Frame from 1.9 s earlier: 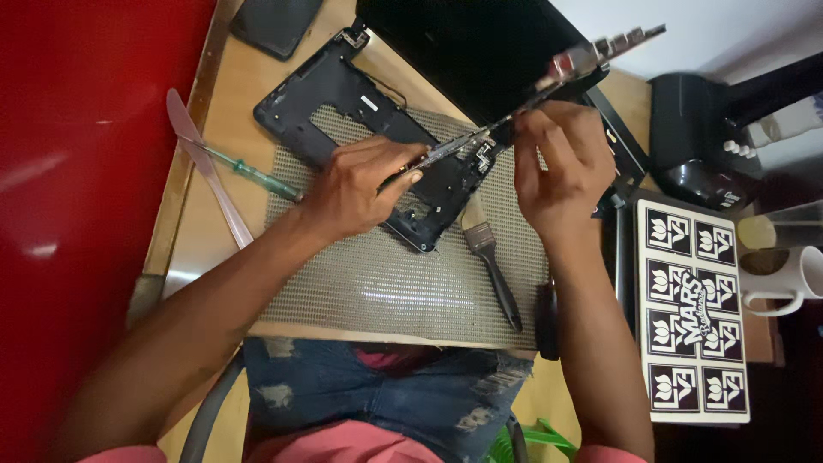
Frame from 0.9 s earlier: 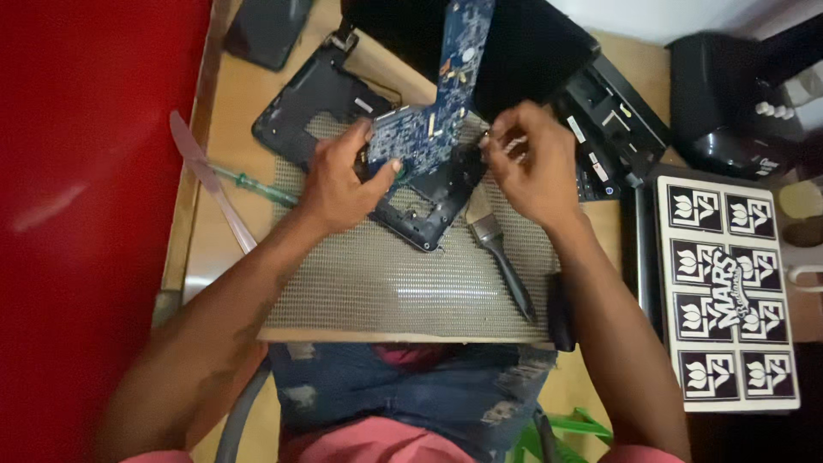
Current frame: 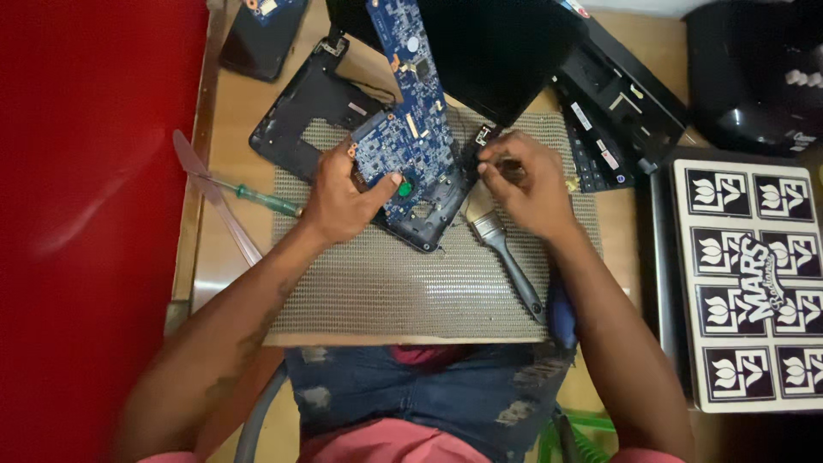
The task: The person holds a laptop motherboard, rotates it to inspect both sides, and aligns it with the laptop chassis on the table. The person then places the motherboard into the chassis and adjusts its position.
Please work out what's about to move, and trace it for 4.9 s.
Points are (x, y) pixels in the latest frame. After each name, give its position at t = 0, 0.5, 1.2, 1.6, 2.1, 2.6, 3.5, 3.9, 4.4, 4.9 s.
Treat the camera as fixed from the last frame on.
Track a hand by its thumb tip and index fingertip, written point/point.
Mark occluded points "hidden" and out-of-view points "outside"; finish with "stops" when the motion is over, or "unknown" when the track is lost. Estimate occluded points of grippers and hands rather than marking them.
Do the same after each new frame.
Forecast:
blue laptop motherboard: (422, 96) (420, 99) (422, 102) (425, 108) stops
left hand: (394, 170)/(388, 137) (398, 176)/(387, 153) (395, 173)/(386, 153) (391, 161)/(386, 150) (398, 175)/(384, 132) (394, 173)/(371, 172) (394, 177)/(391, 161) (396, 173)/(391, 161) (402, 172)/(384, 170) (406, 161)/(366, 176)
right hand: (480, 166)/(481, 159) (438, 96)/(443, 89) (463, 113)/(467, 114) (454, 207)/(438, 188) (460, 241)/(460, 217) (483, 189)/(490, 177) (497, 169)/(505, 173) (511, 161)/(513, 163) (515, 158)/(517, 163) (550, 144)/(543, 143)

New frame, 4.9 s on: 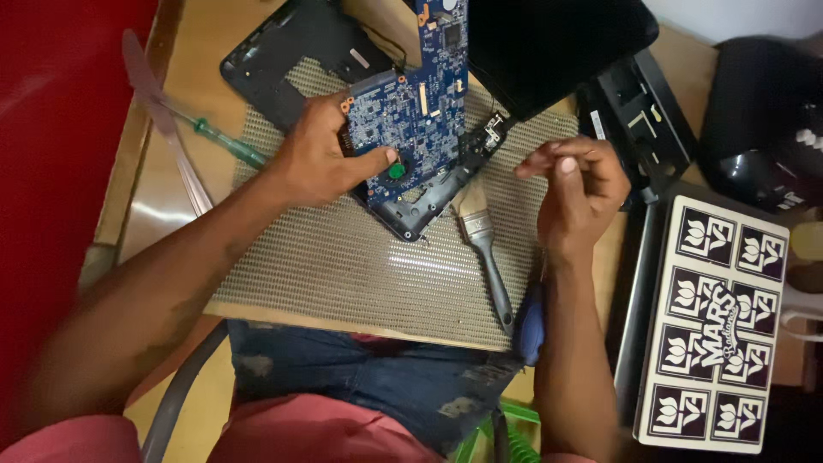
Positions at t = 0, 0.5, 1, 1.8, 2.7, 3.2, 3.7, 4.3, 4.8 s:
left hand: (408, 137)/(358, 145) (403, 134)/(361, 144) (399, 143)/(387, 127) (390, 116)/(386, 78) (375, 116)/(375, 47) (373, 114)/(344, 45) (381, 115)/(392, 59) (376, 117)/(342, 48) (380, 120)/(370, 67)
right hand: (569, 155)/(560, 150) (503, 156)/(498, 150) (476, 163)/(478, 145) (478, 168)/(480, 153) (488, 152)/(488, 155) stops

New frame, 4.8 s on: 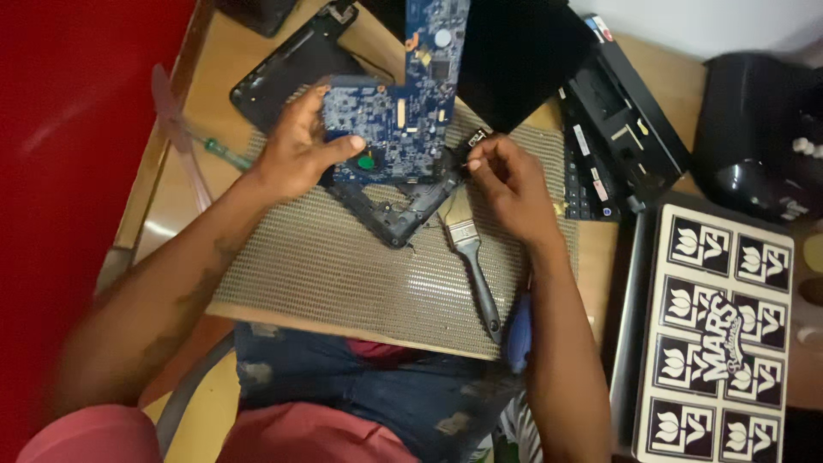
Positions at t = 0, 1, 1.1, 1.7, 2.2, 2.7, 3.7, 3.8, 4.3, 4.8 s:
blue laptop motherboard: (426, 103) (419, 232) (416, 222) (404, 193) (400, 183) (398, 174) (402, 185) (402, 185) (400, 168) (408, 154)
black laptop chassis with screen: (334, 71) (334, 71) (334, 71) (334, 71) (334, 71) (334, 71) (334, 71) (334, 71) (334, 71) (402, 119)
left hand: (363, 136)/(356, 90) (374, 191)/(360, 185) (370, 185)/(359, 178) (352, 154)/(338, 149) (326, 122)/(340, 111) (325, 114)/(310, 119) (335, 121)/(323, 132) (336, 122)/(324, 131) (350, 150)/(338, 139) (335, 116)/(323, 126)
right hand: (471, 160)/(471, 165) (466, 163)/(468, 162) (469, 163)/(469, 161) (468, 160)/(469, 159) (471, 159)/(468, 166) (470, 160)/(467, 163) (471, 164)/(467, 166) (471, 161)/(467, 167) (466, 167)/(466, 155) (456, 176)/(465, 172)

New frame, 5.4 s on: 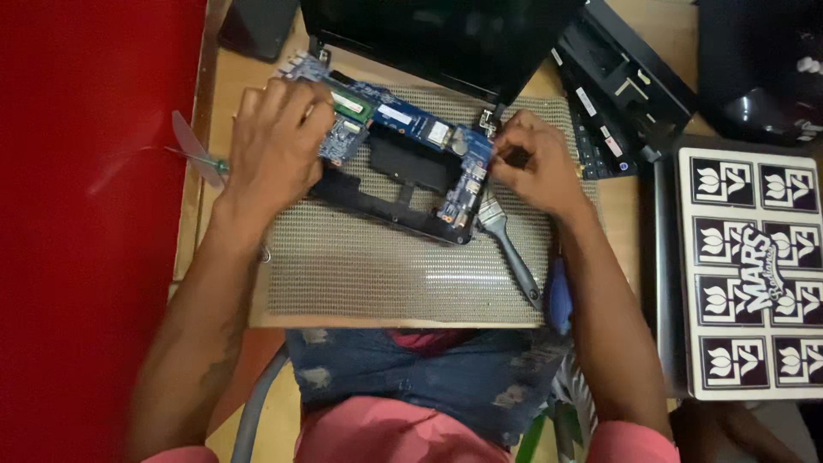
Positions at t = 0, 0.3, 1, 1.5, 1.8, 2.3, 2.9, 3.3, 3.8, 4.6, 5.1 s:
blue laptop motherboard: (390, 113) (386, 145) (384, 149) (384, 146) (386, 135) (382, 129) (384, 131) stops
black laptop chassis with screen: (399, 141) (389, 159) stops
left hand: (307, 148)/(323, 115) (306, 189)/(311, 155) (308, 184)/(309, 134) (304, 165)/(305, 149) (306, 165)/(304, 144) (299, 197)/(297, 142) (303, 169)/(303, 142) (305, 171)/(304, 138) (303, 174)/(302, 145) (304, 183)/(299, 142) (301, 186)/(300, 139)
right hand: (485, 166)/(492, 159) (487, 168)/(492, 159) (489, 160)/(493, 146) (486, 149)/(492, 143) (494, 162)/(498, 144) (475, 212)/(470, 197) (491, 200)/(493, 201) (497, 193)/(501, 174) (505, 177)/(500, 165) (492, 203)/(474, 195) (511, 199)/(513, 189)

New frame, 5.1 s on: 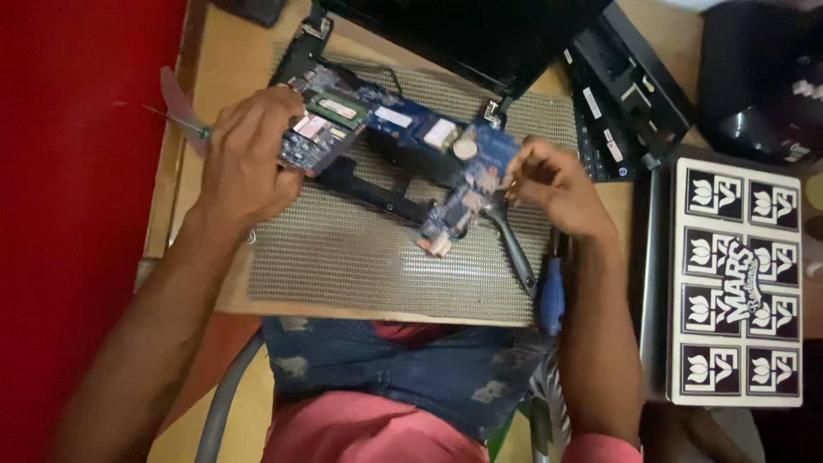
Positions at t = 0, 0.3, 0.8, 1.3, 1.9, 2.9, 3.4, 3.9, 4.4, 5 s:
blue laptop motherboard: (388, 117) (385, 107) (422, 149) (417, 160) (411, 155) (412, 154) (410, 158) (401, 178) (388, 192) (389, 195)
left hand: (296, 164)/(298, 112) (294, 157)/(296, 108) (332, 190)/(329, 147) (340, 250)/(341, 151) (426, 186)/(454, 146) (425, 173)/(469, 143) (420, 177)/(467, 152) (414, 163)/(444, 184) (443, 230)/(432, 217) (457, 228)/(433, 225)
right hand: (514, 194)/(518, 183) (511, 195)/(504, 189) (476, 194)/(493, 183) (478, 196)/(488, 176) (483, 200)/(494, 185) (485, 197)/(490, 186) (489, 196)/(489, 185) (474, 195)/(489, 188) stops

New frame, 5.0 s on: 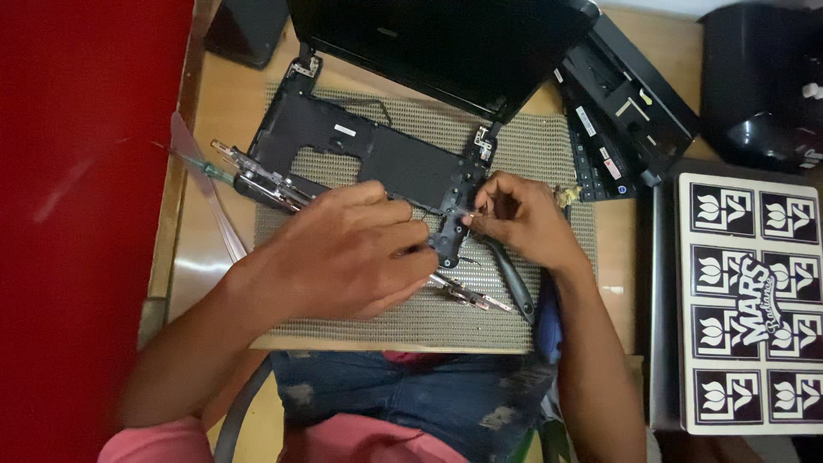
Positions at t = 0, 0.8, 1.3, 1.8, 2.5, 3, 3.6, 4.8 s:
blue laptop motherboard: (366, 234) (360, 231) (365, 216) (378, 211) (395, 164) (391, 160) (393, 159) (356, 156)
black laptop chassis with screen: (381, 152) (381, 152) (390, 150) (405, 152) stops
left hand: (437, 265)/(412, 263) (435, 275)/(415, 259) (432, 248)/(399, 232) (436, 238)/(402, 202) (448, 186)/(397, 158) (440, 175)/(400, 161) (448, 176)/(408, 163) (421, 173)/(379, 167)

